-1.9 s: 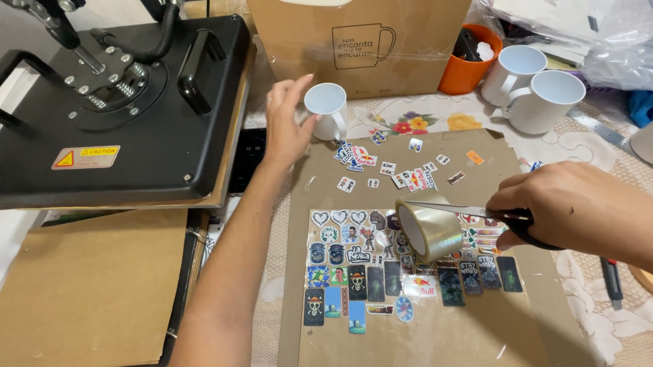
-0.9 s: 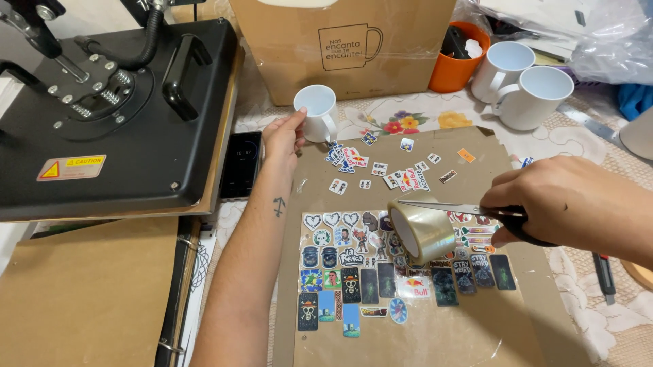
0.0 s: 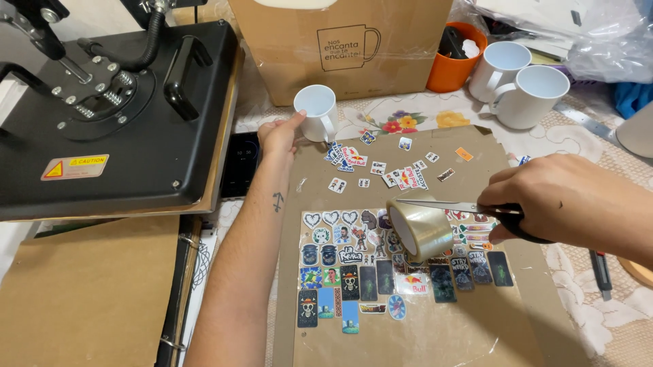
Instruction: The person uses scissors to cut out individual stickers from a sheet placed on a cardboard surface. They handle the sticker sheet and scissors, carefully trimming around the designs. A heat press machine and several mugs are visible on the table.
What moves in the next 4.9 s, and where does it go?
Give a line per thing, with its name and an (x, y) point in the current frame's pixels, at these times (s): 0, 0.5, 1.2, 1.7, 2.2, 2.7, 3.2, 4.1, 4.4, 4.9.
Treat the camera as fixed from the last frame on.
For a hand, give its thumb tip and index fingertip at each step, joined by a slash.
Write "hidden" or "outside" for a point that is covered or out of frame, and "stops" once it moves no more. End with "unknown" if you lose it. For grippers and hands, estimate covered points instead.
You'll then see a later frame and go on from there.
black-handled scissors: (480, 209) (479, 200) (484, 184) (465, 226) (456, 226) (470, 222) (475, 217) (481, 213) (548, 177) (506, 204)
left hand: (304, 111)/(286, 124) (424, 211)/(422, 191) (422, 199)/(423, 194) (421, 192)/(421, 189) (419, 184)/(419, 183) (419, 183)/(420, 183) (421, 186)/(421, 185) (423, 188)/(423, 187) stops
right hand: (491, 243)/(500, 218) (492, 218)/(501, 209) (523, 161)/(517, 171) (433, 255)/(456, 232) (426, 253)/(447, 221) (439, 241)/(454, 213) (445, 237)/(457, 211) (451, 229)/(463, 213) (516, 189)/(526, 174) (472, 216)/(491, 210)

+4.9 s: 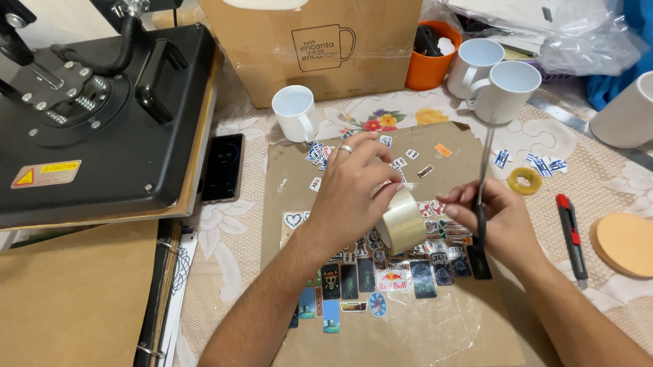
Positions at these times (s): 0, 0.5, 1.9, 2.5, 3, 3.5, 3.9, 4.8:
black-handled scissors: (481, 198) (439, 224) (449, 213) (494, 197) (466, 194) stops
left hand: (398, 183)/(395, 186) (396, 183)/(395, 181) (410, 194)/(411, 195) (404, 188)/(401, 193) (403, 187)/(402, 190) (404, 186)/(403, 191) (405, 186)/(405, 190) (324, 126)/(324, 124)
right hand: (448, 211)/(467, 205) (410, 253)/(433, 239) (412, 241)/(434, 220) (510, 245)/(501, 196) (475, 234)/(469, 195) (473, 238)/(466, 199) (477, 239)/(468, 201) (480, 235)/(472, 199)

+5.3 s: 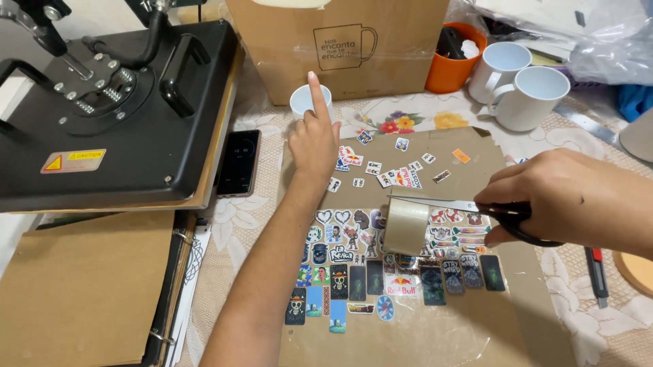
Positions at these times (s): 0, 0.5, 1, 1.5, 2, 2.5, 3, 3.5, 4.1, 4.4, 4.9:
black-handled scissors: (477, 207) (476, 204) (478, 202) (477, 203) (476, 204) (479, 196) (474, 187) (517, 180) (465, 216) (470, 208) (528, 181)
white mug: (309, 105) (319, 110) stops
left hand: (339, 125)/(311, 78) (301, 130)/(281, 90) (309, 114)/(304, 118) (311, 108)/(304, 115) (310, 109)/(301, 126) (419, 207)/(426, 179) (417, 192)/(417, 188) (427, 184)/(425, 186) (421, 179)/(425, 175) (422, 180)/(425, 176) (426, 177)/(424, 178)
right hand: (490, 243)/(490, 211) (490, 241)/(488, 210) (488, 236)/(485, 203) (490, 239)/(489, 208) (490, 239)/(488, 209) (494, 218)/(496, 203) (523, 185)/(497, 183) (466, 217)/(490, 199) (423, 230)/(452, 224) (429, 224)/(452, 217) (489, 221)/(507, 206)

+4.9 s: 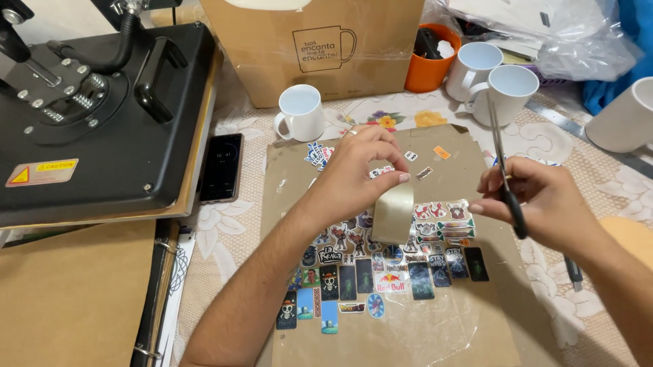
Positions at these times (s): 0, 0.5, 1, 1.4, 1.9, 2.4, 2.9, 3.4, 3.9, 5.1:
black-handled scissors: (504, 175) (442, 216) (461, 202) (448, 209) (442, 203) (452, 213) (438, 199) (450, 222) (434, 216) (513, 221)
wide roll of clear packing tape: (392, 213) (394, 214) (393, 214) (395, 213) (394, 213) (395, 213) (394, 213) (394, 213) (392, 215) (382, 252)
left hand: (408, 175)/(407, 176) (404, 173)/(407, 170) (406, 173)/(409, 170) (406, 174)/(411, 172) (406, 175)/(410, 173) (405, 175)/(408, 174) (405, 176)/(408, 175) (404, 175)/(407, 173) (406, 157)/(406, 161) (424, 185)/(419, 189)
right hand: (470, 215)/(487, 200) (406, 227)/(431, 222) (429, 210)/(443, 209) (413, 219)/(433, 215) (412, 218)/(426, 212) (416, 226)/(436, 218) (411, 221)/(427, 214) (417, 231)/(434, 220) (401, 231)/(422, 224) (518, 290)/(526, 234)

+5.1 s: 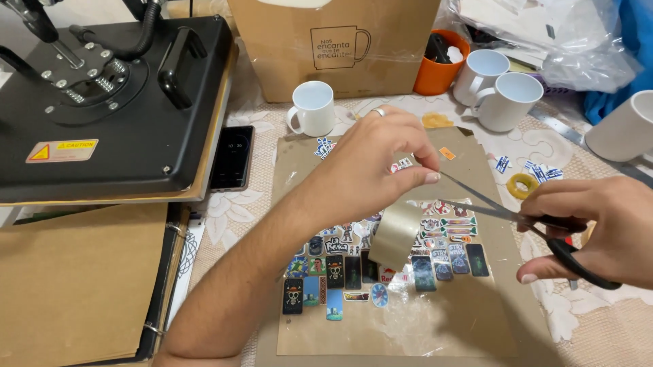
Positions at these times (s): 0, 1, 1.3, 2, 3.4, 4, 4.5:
black-handled scissors: (515, 217) (499, 203) (499, 204) (488, 193) (485, 216) (485, 216) (475, 215)
left hand: (438, 174)/(433, 178) (443, 165)/(437, 169) (444, 164)/(438, 168) (417, 183)/(463, 98) (427, 186)/(451, 91) (427, 165)/(424, 63) (301, 125)/(251, 137)
right hand: (518, 281)/(527, 230) (484, 252)/(493, 213) (490, 251)/(496, 210) (488, 216)/(506, 199) (479, 261)/(487, 225) (483, 259)/(494, 227) (476, 258)/(489, 224)

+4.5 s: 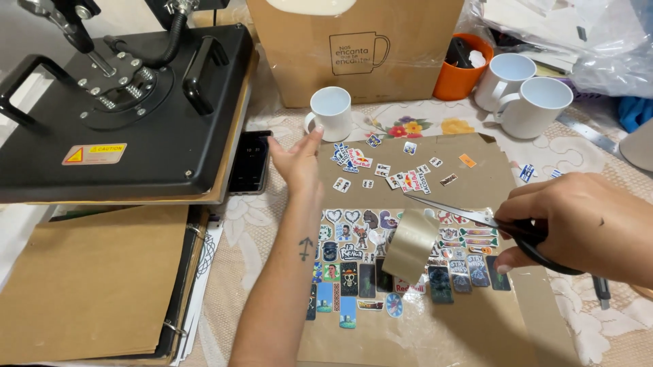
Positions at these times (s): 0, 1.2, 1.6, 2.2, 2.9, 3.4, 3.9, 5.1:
black-handled scissors: (496, 223) (507, 241) (499, 239) (495, 237) stops
left hand: (320, 128)/(270, 139) (294, 112)/(248, 77) (328, 113)/(279, 126) (325, 111)/(277, 128) (348, 116)/(322, 78) (326, 115)/(321, 68) (327, 115)/(320, 119) (329, 110)/(319, 118)
right hand: (496, 267)/(511, 233) (507, 276)/(522, 247) (499, 273)/(508, 244) (497, 269)/(505, 243) (496, 265)/(507, 244) (499, 269)/(508, 246) (498, 271)/(510, 249) (502, 273)/(509, 249)

